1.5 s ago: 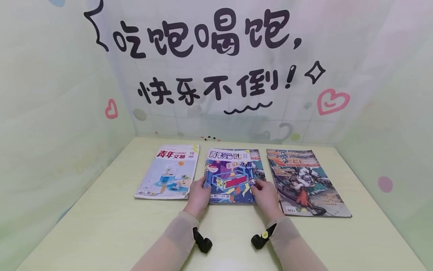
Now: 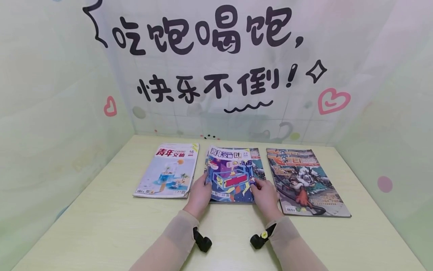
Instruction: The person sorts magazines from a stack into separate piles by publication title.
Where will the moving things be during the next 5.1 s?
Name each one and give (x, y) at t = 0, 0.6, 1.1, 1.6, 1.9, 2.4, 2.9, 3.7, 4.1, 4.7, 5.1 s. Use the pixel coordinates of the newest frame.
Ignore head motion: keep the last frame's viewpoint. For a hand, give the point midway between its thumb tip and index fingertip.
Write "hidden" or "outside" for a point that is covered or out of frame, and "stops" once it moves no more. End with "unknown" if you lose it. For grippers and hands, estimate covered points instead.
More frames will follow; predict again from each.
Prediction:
purple illustrated magazine: (229, 175) (229, 173) (229, 172) (230, 173) (230, 174) (230, 174) (229, 172) (193, 170) (173, 170) (166, 176) (165, 178)
left hand: (201, 175) (202, 179) (201, 179) (202, 178) (202, 179) (201, 177) (198, 178) (160, 177) (141, 177) (133, 182) (131, 184)
right hand: (246, 181) (246, 180) (249, 175) (247, 180) (247, 181) (247, 181) (245, 178) (209, 175) (189, 177) (179, 185) (177, 189)

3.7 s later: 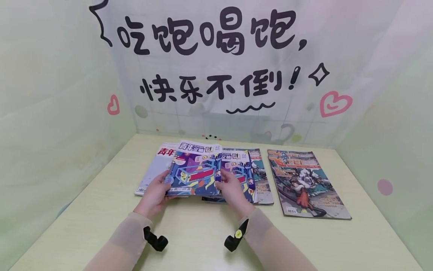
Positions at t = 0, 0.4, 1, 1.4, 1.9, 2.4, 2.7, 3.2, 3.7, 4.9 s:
purple illustrated magazine: (196, 170) (175, 169) (168, 176) stops
left hand: (162, 176) (143, 176) (135, 181) (134, 183) (165, 172) (197, 175) (205, 175) (205, 176) (201, 180) (201, 176)
right hand: (211, 176) (191, 177) (181, 185) (179, 188) (194, 183) (222, 179) (235, 177) (243, 177) stops

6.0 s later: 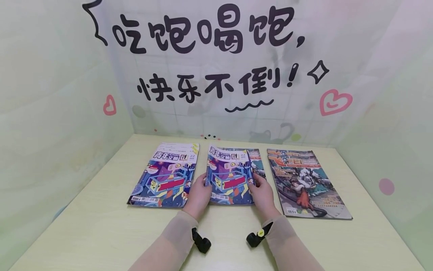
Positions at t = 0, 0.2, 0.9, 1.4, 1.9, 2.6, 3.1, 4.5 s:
purple illustrated magazine: (229, 176) (229, 176) (228, 173) (229, 173) (230, 174) (230, 176) (231, 175) (182, 175)
left hand: (201, 177) (201, 178) (199, 180) (200, 181) (199, 180) (200, 178) (199, 179) (150, 179)
right hand: (244, 177) (244, 177) (246, 175) (246, 176) (246, 180) (247, 182) (247, 182) (202, 180)

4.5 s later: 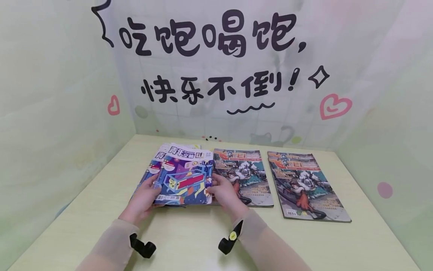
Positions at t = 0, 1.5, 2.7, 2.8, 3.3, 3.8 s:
purple illustrated magazine: (184, 175) (165, 183) stops
left hand: (153, 179) (132, 186) (212, 179) stops
right hand: (204, 180) (181, 190) (239, 179) (243, 180) (253, 182) (253, 184)

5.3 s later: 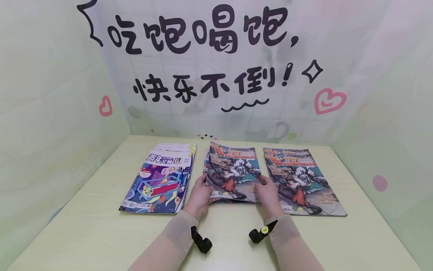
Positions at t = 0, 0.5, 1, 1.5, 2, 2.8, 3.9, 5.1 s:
gray comic magazine with orange title: (234, 172) (233, 172) (233, 174) (233, 175) (234, 171) (271, 180) (304, 191) (308, 192)
left hand: (203, 180) (202, 181) (202, 180) (200, 181) (202, 179) (236, 189) (270, 200) (245, 182)
right hand: (251, 179) (253, 178) (252, 180) (253, 180) (256, 178) (292, 187) (327, 199) (280, 178)

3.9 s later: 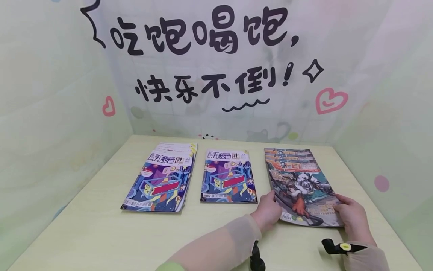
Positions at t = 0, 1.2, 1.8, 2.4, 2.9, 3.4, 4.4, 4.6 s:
left hand: (270, 200) (245, 181) (212, 174) (203, 180) (197, 184) (199, 183) stops
right hand: (328, 199) (281, 178) (245, 176) (243, 182) stops

